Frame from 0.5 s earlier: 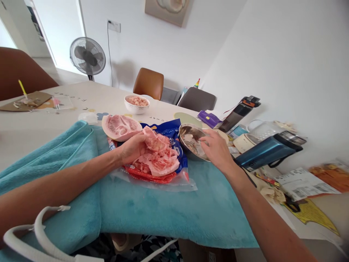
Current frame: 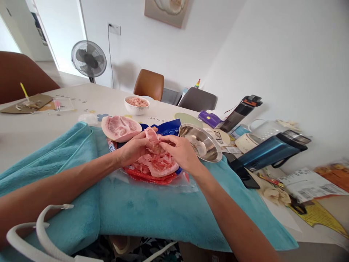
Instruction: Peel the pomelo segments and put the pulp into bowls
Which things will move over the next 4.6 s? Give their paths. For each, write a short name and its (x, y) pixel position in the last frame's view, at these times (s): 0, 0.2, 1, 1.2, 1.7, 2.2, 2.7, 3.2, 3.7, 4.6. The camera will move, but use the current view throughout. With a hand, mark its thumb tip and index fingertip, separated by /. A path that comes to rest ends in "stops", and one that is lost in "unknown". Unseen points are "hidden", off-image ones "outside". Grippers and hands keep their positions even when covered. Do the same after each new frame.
left hand: (155, 145)/(159, 131) (154, 148)/(159, 131) (150, 153)/(160, 128) (149, 152)/(159, 130) (150, 154)/(163, 136) (151, 151)/(162, 136) (148, 144)/(156, 134) (151, 140)/(155, 136) (156, 138)/(164, 132) (158, 136)/(160, 134)
right hand: (162, 143)/(155, 142) (162, 143)/(157, 149) (159, 142)/(155, 145) (161, 142)/(155, 144) (159, 148)/(162, 152) (162, 145)/(165, 148) (171, 139)/(173, 142) (179, 135)/(179, 136) (172, 140)/(169, 140) (172, 147)/(165, 149)

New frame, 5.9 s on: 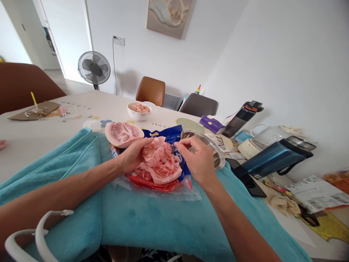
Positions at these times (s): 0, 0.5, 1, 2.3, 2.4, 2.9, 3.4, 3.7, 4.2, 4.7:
pomelo segment: (153, 147) (152, 150) (146, 152) (149, 152) (150, 152) (153, 154) (150, 146) stops
left hand: (156, 138)/(159, 142) (149, 152)/(161, 142) (151, 149)/(148, 147) (152, 149)/(147, 150) (152, 151)/(147, 151) (151, 152)/(158, 146) (156, 143)/(156, 143) (157, 145)/(153, 145) (159, 150)/(155, 145) (157, 147)/(155, 144)
right hand: (176, 142)/(178, 149) (166, 150)/(162, 153) (156, 150)/(153, 149) (161, 152)/(156, 155) (162, 152)/(156, 155) (165, 151)/(165, 154) (161, 146)/(162, 146) (162, 147)/(163, 150) (155, 150)/(159, 150) (162, 149)/(164, 150)

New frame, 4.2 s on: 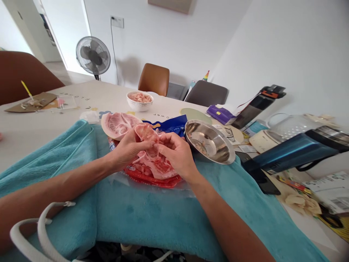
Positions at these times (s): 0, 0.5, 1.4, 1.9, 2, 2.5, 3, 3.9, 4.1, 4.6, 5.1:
pomelo segment: (148, 137) (148, 138) (146, 137) (146, 137) (146, 137) (152, 136) (150, 140) (150, 142) (150, 141) (154, 139) (157, 145)
left hand: (158, 143)/(154, 138) (157, 141)/(155, 136) (151, 140)/(155, 130) (147, 139)/(154, 129) (147, 141)/(154, 130) (157, 144)/(159, 132) (160, 146)/(160, 129) (154, 133)/(158, 135) (153, 133)/(155, 134) (154, 139)/(158, 135) unknown
right hand: (154, 144)/(159, 143) (161, 142)/(164, 143) (200, 122)/(199, 121) (209, 127)/(206, 133) (209, 124)/(205, 125) (156, 147)/(156, 140) (165, 144)/(158, 149) (178, 128)/(173, 136) (173, 132)/(170, 145) (170, 135)/(164, 135) (166, 138)/(162, 135)

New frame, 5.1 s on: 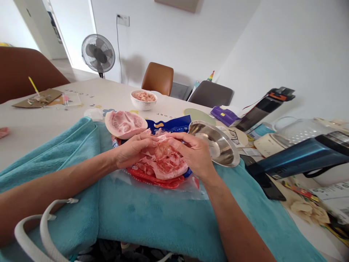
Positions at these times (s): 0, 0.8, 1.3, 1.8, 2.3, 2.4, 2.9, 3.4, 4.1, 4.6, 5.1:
pomelo segment: (161, 146) (157, 142) (156, 142) (159, 139) (162, 136) (162, 136) (163, 137) (166, 139) (165, 136) (161, 134) (157, 132)
right hand: (170, 138)/(166, 135) (166, 142)/(163, 144) (166, 141)/(162, 142) (170, 136)/(169, 137) (170, 137)/(168, 132) (168, 139)/(167, 132) (162, 142)/(162, 133) (161, 145)/(162, 140) (163, 139)/(162, 139) (159, 137)/(157, 136) unknown

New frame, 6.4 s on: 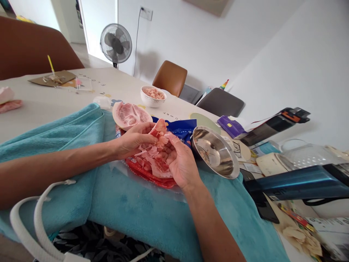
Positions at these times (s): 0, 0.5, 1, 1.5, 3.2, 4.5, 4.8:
left hand: (159, 142)/(164, 131) (160, 147)/(164, 133) (157, 146)/(162, 136) (156, 147)/(161, 137) unknown
right hand: (169, 134)/(165, 137) (162, 139)/(164, 140) (166, 139)/(165, 141) (163, 142)/(166, 143) (178, 138)/(178, 139) (222, 136)/(221, 133) (179, 130)/(179, 130)

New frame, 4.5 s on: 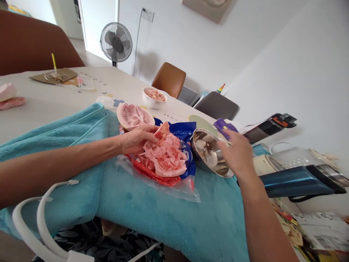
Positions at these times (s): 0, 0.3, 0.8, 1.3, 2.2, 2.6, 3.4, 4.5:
pomelo segment: (160, 134) (161, 134) (163, 134) (162, 132) (161, 133) (160, 132) (151, 126) (155, 131)
left hand: (159, 145)/(165, 135) (160, 146)/(168, 136) (159, 148)/(169, 141) (158, 141)/(163, 138) (155, 141)/(157, 137) (155, 140)/(150, 137) (150, 130)/(152, 128) (165, 136)/(160, 135)
right hand: (220, 138)/(219, 135) (182, 133)/(182, 132) (164, 138)/(162, 138) (166, 135)/(163, 142) (168, 135)/(167, 136) (170, 133)/(170, 135) (184, 130)/(180, 132) (175, 135)/(171, 131)

